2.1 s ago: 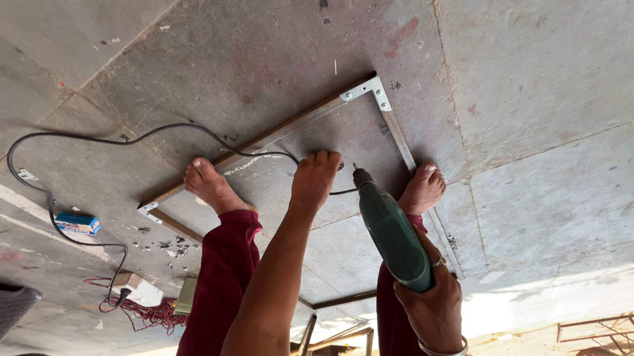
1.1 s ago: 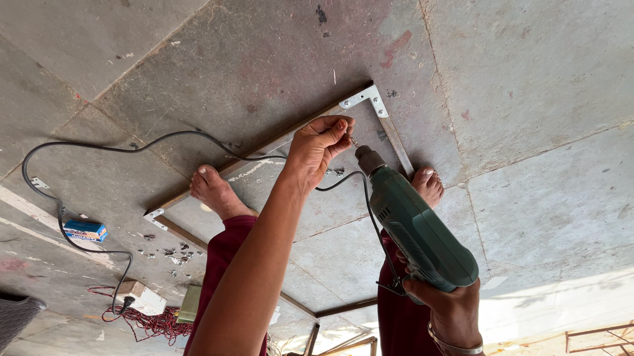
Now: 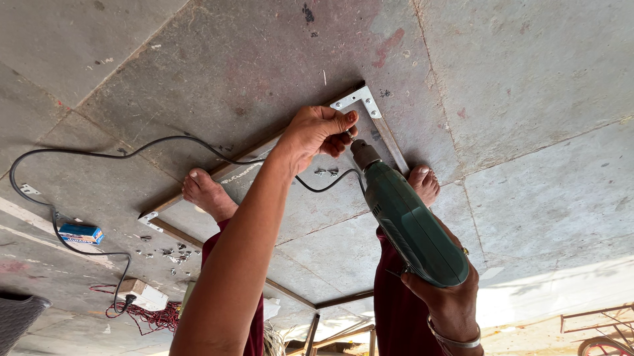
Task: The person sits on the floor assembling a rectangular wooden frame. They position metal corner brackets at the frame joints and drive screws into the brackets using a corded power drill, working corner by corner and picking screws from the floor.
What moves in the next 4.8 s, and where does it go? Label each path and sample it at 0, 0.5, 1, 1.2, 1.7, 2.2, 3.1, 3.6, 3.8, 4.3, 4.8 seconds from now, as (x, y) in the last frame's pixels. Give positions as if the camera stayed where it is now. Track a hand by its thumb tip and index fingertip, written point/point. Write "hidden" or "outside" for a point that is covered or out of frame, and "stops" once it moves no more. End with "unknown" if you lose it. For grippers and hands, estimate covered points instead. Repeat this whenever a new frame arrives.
green corded power drill: (413, 223) (383, 197) (383, 190) (384, 185) (373, 184) (368, 174) outside outside outside (383, 340) (340, 288)
handful of small screws: (326, 172) (326, 172) (326, 172) (326, 172) (326, 172) (326, 172) (326, 172) (329, 171) (329, 172) (303, 199) (276, 225)
small silver screw: (350, 133) (357, 111) (355, 106) (355, 105) (353, 97) (353, 97) hidden hidden hidden hidden hidden
left hand: (353, 115)/(350, 130) (352, 104)/(360, 106) (351, 105)/(359, 103) (351, 108)/(360, 114) (387, 134)/(386, 146) (378, 118)/(383, 132) (273, 341)/(279, 329) (312, 355)/(312, 333) outside/(322, 338) (368, 340)/(372, 320) (334, 293)/(338, 281)
right hand: (405, 275)/(427, 227) (394, 233)/(410, 189) (389, 226)/(412, 179) (396, 224)/(411, 171) (397, 230)/(400, 160) (400, 206)/(393, 145) (371, 188)/(369, 175) (334, 172)/(324, 155) (330, 163)/(325, 162) (320, 152)/(315, 152) (269, 216)/(267, 215)

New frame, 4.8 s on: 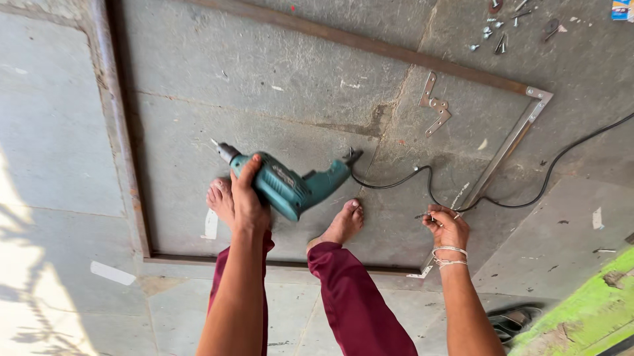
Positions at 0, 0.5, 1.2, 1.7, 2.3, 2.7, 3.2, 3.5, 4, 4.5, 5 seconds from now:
green corded power drill: (277, 186) (254, 154) (303, 141) (290, 146) (282, 143) stops
short brown frame bar: (119, 119) (119, 119) (119, 119) (119, 119) (132, 119) (127, 124) (123, 129) (118, 127) (100, 117) (95, 115) (106, 122)
left hand: (254, 158)/(253, 155) (230, 124)/(227, 120) (292, 108)/(285, 109) (293, 122)/(277, 124) (151, 126)/(134, 113) (140, 120)/(128, 109) (148, 102)/(134, 103) (154, 90)/(121, 85) (129, 3)/outside outside (147, 86)/(97, 84)
right hand: (432, 208)/(431, 204) (410, 168)/(419, 167) (323, 67)/(317, 64) (303, 36)/(305, 16) (317, 48)/(320, 30) (317, 51)/(322, 34) (326, 51)/(332, 34) (323, 51)/(328, 35) (321, 51)/(325, 35) (320, 51)/(327, 35) (327, 52)/(334, 30)

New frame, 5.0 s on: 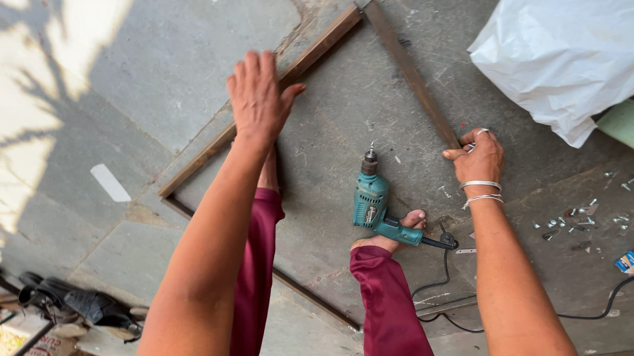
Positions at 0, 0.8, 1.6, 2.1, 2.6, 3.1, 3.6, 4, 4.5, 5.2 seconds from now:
short brown frame bar: (260, 101) (246, 125) (188, 206) (180, 206) (172, 199) (192, 191) (199, 205) (219, 209) (178, 205) (187, 200)
handful of small screws: hidden (341, 124) (290, 156) (255, 179) (235, 179) hidden hidden hidden hidden hidden
left hand: (305, 86)/(268, 56) (219, 152)/(209, 148) (193, 223)/(181, 197) (163, 236)/(153, 217) (150, 231)/(140, 215) (194, 204)/(178, 202) (161, 229)/(148, 218) (194, 235)/(172, 211) (176, 209)/(161, 217) (176, 217)/(194, 224)
right hand: (444, 153)/(463, 144) (342, 91)/(335, 95) (309, 96)/(314, 117) (230, 164)/(240, 162) (208, 160)/(218, 153) (323, 103)/(321, 129) (312, 114)/(303, 138) (316, 117)/(292, 134) (304, 114)/(302, 140) (284, 115)/(292, 130)

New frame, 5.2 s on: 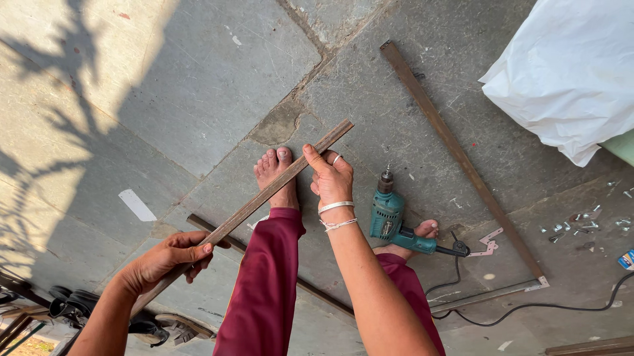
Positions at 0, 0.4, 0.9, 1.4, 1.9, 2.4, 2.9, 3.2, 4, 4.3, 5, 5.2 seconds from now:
short brown frame bar: (223, 230) (252, 170) (286, 139) (291, 132) (284, 135) (285, 132) (287, 135) (289, 134) (291, 125) stops
L-shaped metal corner bracket: hidden hidden hidden hidden hidden hidden hidden hidden (507, 239) (492, 236) (450, 228) (408, 196)
handful of small screws: hidden hidden hidden (397, 98) hidden hidden hidden hidden (468, 225) (461, 216) (439, 187) (432, 176)
left hand: (213, 245)/(226, 248) (234, 192)/(229, 177) (257, 170)/(248, 154) (264, 161)/(251, 150) (378, 82)/(360, 45) (371, 64)/(379, 29) (376, 64)/(386, 34) (376, 64)/(386, 34) (346, 147)/(343, 122) (352, 178)/(350, 171) (408, 190)/(409, 176) (410, 168)/(412, 156)
right hand: (307, 146)/(314, 159) (328, 106)/(330, 118) (338, 85)/(355, 107) (370, 84)/(385, 92) (417, 105)/(432, 99) (413, 104)/(427, 103) (408, 106)/(421, 104) (406, 103)/(420, 103) (479, 215)/(477, 207) (482, 235)/(489, 238) (469, 223)/(470, 222) (410, 178)/(413, 181)

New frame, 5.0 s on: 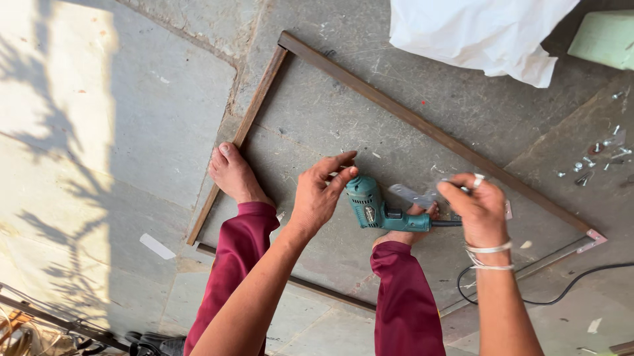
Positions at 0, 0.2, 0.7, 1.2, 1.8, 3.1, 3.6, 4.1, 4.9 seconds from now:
green corded power drill: (368, 204) (368, 204) (368, 204) (368, 204) (368, 204) (377, 204) (376, 221) (387, 161) (382, 164)
L-shaped metal corner bracket: (416, 197) (337, 174) (297, 78) (294, 49) (291, 41) stops
handful of small screws: (388, 157) (370, 148) (343, 99) (347, 48) (338, 50) hidden hidden hidden hidden
small silver screw: hidden hidden hidden hidden hidden (302, 148) (288, 144) (273, 97) (273, 113)
left hand: (354, 169)/(354, 154) (340, 146)/(343, 133) (271, 77)/(279, 79) (279, 73)/(282, 79) (289, 62)/(277, 45) (297, 141)/(307, 145) (281, 140)/(284, 142) (258, 101)/(272, 105) (259, 101)/(273, 106)
right hand: (443, 187)/(445, 185) (348, 156)/(355, 158) (322, 94)/(326, 95) (322, 54)/(327, 53) (313, 61)/(317, 46) (395, 239)/(402, 196) (387, 264)/(390, 209) (371, 260)/(368, 192) (383, 243)/(374, 195)

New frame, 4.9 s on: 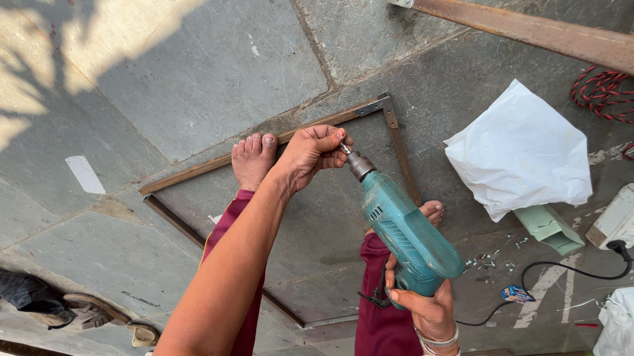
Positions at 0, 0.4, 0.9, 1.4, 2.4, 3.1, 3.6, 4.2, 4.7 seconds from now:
green corded power drill: (408, 232) (399, 236) (413, 201) (413, 196) (419, 191) (414, 191) (416, 181) (429, 236) (434, 247)
small silver screw: (343, 145) (377, 145) (388, 120) (389, 119) (388, 112) stops
left hand: (340, 132)/(346, 141) (378, 130)/(377, 144) (386, 121)/(393, 123) (385, 121)/(389, 123) (374, 117)/(376, 111) (369, 120)/(375, 112) (371, 118)/(375, 112) (350, 116)/(355, 117) (361, 136)/(364, 138)
right hand: (398, 293)/(400, 255) (394, 270)/(429, 228) (407, 238)/(438, 187) (406, 233)/(439, 182) (415, 227)/(443, 172) (414, 226)/(440, 170) (422, 219)/(442, 158) (417, 282)/(442, 239) (417, 294)/(421, 269)

